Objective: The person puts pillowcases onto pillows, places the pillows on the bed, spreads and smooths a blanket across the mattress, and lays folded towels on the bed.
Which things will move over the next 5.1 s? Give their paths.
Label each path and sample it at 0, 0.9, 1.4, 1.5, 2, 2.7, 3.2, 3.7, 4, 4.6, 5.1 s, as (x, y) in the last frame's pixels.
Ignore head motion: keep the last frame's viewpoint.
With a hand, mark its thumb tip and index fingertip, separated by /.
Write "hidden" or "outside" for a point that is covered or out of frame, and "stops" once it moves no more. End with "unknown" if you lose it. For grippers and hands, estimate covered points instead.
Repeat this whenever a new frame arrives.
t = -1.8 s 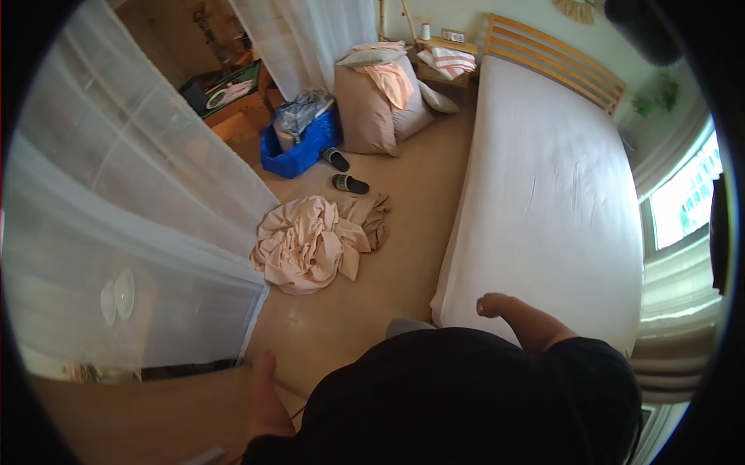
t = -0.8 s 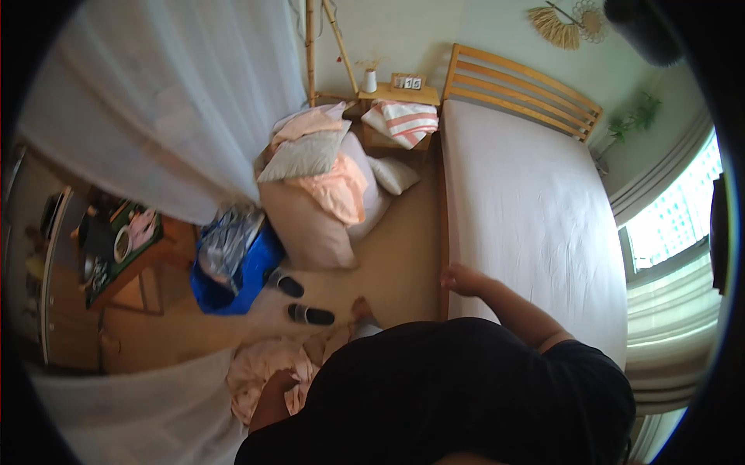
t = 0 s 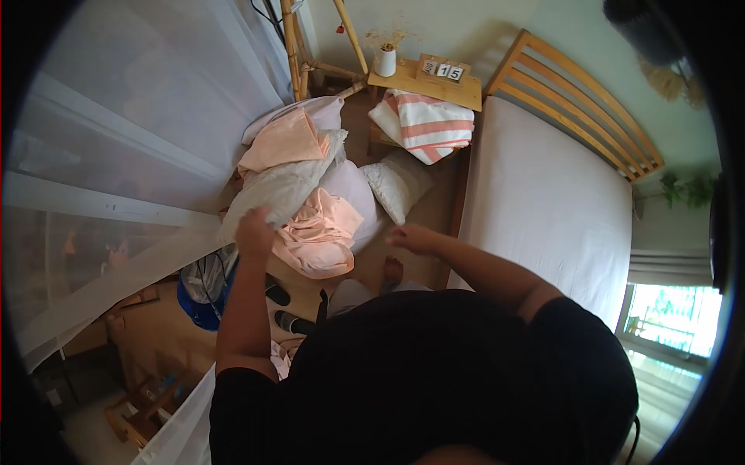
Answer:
small gray-green cushion: (283, 189) (544, 260) (535, 282) stops
peach cloth: (317, 230) (289, 210) (336, 183) (372, 186) (549, 305) (527, 299) stops
tan pillow: (290, 260) (290, 260) (290, 260) (290, 260) (283, 248) (293, 253) (333, 277) (370, 292) (453, 287) (591, 295) (611, 308)
left hand: (268, 225)/(266, 214) (275, 192)/(247, 186) (332, 191)/(335, 182) (355, 218)/(364, 201) (279, 222)/(287, 212) (230, 227)/(229, 232) (270, 279)/(267, 286) (332, 340)/(325, 347) (334, 297)/(311, 318) (508, 244)/(517, 231) (610, 230)/(599, 212)
right hand: (386, 243)/(390, 239) (541, 269)/(533, 257) (387, 186)/(388, 193) (372, 168)/(367, 175) (582, 317)/(580, 313) (447, 297)/(447, 286) (473, 314)/(470, 303) (465, 346)/(462, 324) (573, 339)/(575, 337) (687, 339)/(683, 336) unknown

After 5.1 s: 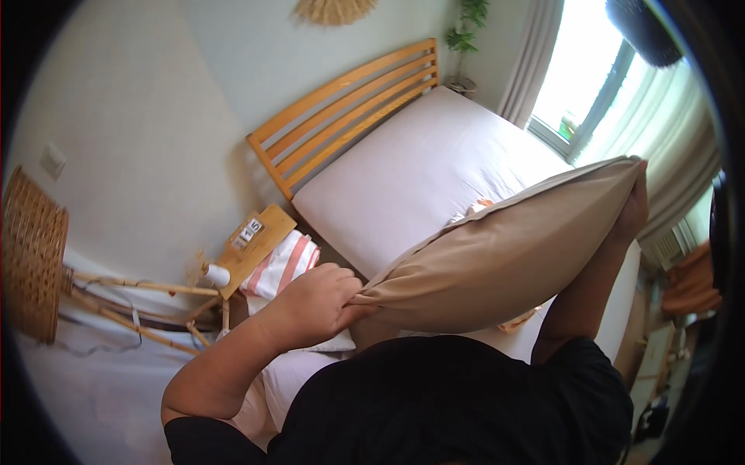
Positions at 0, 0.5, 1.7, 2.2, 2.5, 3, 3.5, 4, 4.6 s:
tan pillow: (501, 256) (426, 153) (423, 151) (429, 98) (415, 92) (414, 85) (414, 92) stops
pale lilac pillow: (297, 378) hidden hidden hidden hidden hidden hidden hidden (303, 399)
left hand: (372, 305)/(354, 301) (407, 76)/(426, 90) (325, 91)/(319, 82) (326, 93)/(320, 86) (326, 92)/(320, 86) (326, 92)/(320, 86) (325, 92)/(320, 85) (325, 267)/(330, 254) (276, 357)/(269, 350)
right hand: (636, 158)/(622, 155) (470, 129)/(472, 103) (421, 115)/(423, 116) (422, 59)/(425, 61) (393, 70)/(395, 67) (373, 73)/(376, 68) (347, 170)/(343, 159) (459, 232)/(461, 222) (389, 246)/(381, 240)

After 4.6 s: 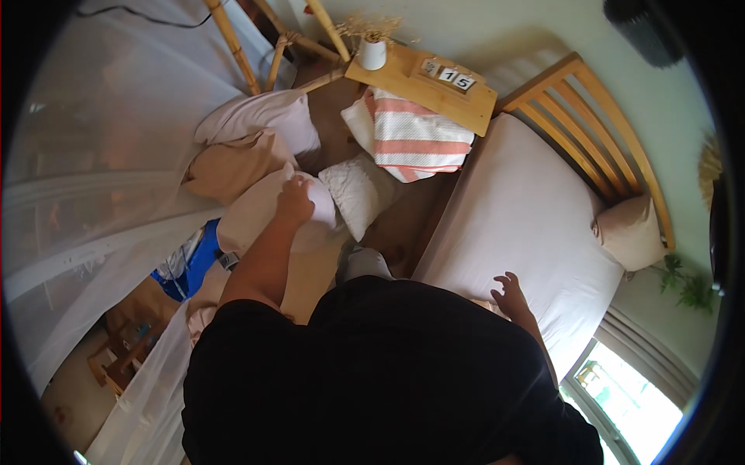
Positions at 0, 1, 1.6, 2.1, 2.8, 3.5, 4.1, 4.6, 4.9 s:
pale lilac pillow: (274, 215) (293, 236) (393, 262) (495, 300) (495, 300) (508, 299) (511, 303) stops
left hand: (309, 202)/(313, 186) (275, 260)/(271, 249) outside (399, 346)/(401, 343) (515, 262)/(520, 251) (519, 261)/(509, 258) (522, 274)/(511, 273) (475, 269)/(490, 254) (444, 276)/(434, 277)
right hand: (492, 293)/(497, 279) (421, 301)/(423, 289) (497, 383)/(487, 367) (468, 398)/(460, 395) (509, 320)/(513, 317) (508, 273)/(501, 275) (497, 292)/(494, 282) (472, 333)/(467, 332) (498, 355)/(487, 353)

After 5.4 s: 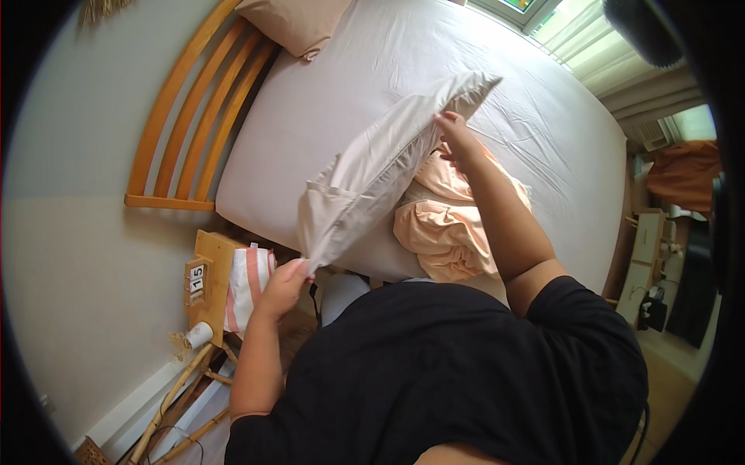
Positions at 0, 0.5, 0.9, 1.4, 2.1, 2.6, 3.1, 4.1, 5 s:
pale lilac pillow: (384, 169) (399, 174) (384, 127) (390, 15) outside outside outside (346, 2) (346, 2)
left hand: (304, 266)/(314, 274) (274, 195)/(273, 198) (196, 49)/(193, 44) (196, 49)/(186, 42) (196, 47)/(185, 41) (196, 47)/(186, 41) (196, 48)/(185, 42) (205, 74)/(201, 52) (370, 385)/(366, 379)
right hand: (433, 117)/(442, 120) (407, 169)/(423, 188) (381, 91)/(390, 86) outside outside outside outside (72, 115)/(109, 119) outside

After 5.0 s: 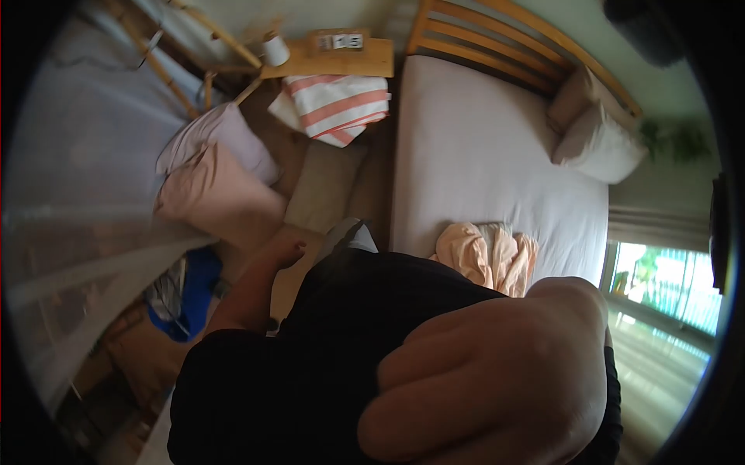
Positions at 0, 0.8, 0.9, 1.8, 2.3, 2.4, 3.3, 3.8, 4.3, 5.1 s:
tan pillow: (219, 195) (141, 153) (150, 147) (123, 205) (449, 186) (576, 246) (499, 177) (503, 188) (562, 117) (515, 69)
left hand: (300, 255)/(300, 248) (214, 163)/(209, 158) (215, 145)/(209, 145) (157, 204)/(156, 207) unknown
right hand: outside (262, 177)/(251, 178) (292, 184)/(286, 185) (366, 277)/(364, 276) (430, 344)/(426, 338) (432, 356)/(429, 349) (475, 228)/(472, 226) (457, 259)/(452, 259) (493, 271)/(488, 268) (489, 209)/(483, 210)

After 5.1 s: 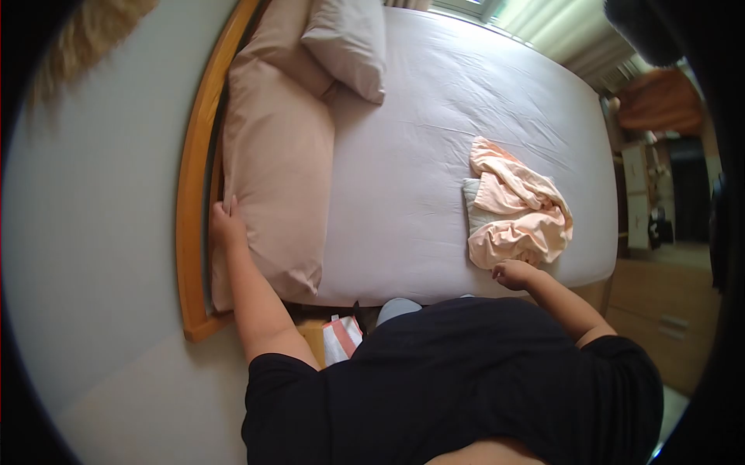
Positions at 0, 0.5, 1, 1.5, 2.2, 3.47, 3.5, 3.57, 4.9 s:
tan pillow: (277, 180) (265, 221) (298, 182) stops
pale lilac pillow: (373, 391) (373, 391) (373, 391) (373, 391) (376, 393) (353, 235) (358, 225) (369, 208) (332, 185)
left hand: (233, 200)/(221, 205) (227, 328)/(225, 333) (402, 436)/(397, 439) (448, 439)/(440, 441) (402, 455)/(381, 464) (467, 405)/(455, 393) (464, 390)/(451, 380) (457, 366)/(445, 361) (372, 164)/(364, 173)
right hand: (499, 281)/(496, 280) (501, 267)/(496, 265) (528, 257)/(525, 255) (493, 320)/(489, 315) (477, 410)/(477, 405) (557, 296)/(551, 294) (556, 296)/(552, 295) (555, 297)/(554, 298) (518, 296)/(515, 294)

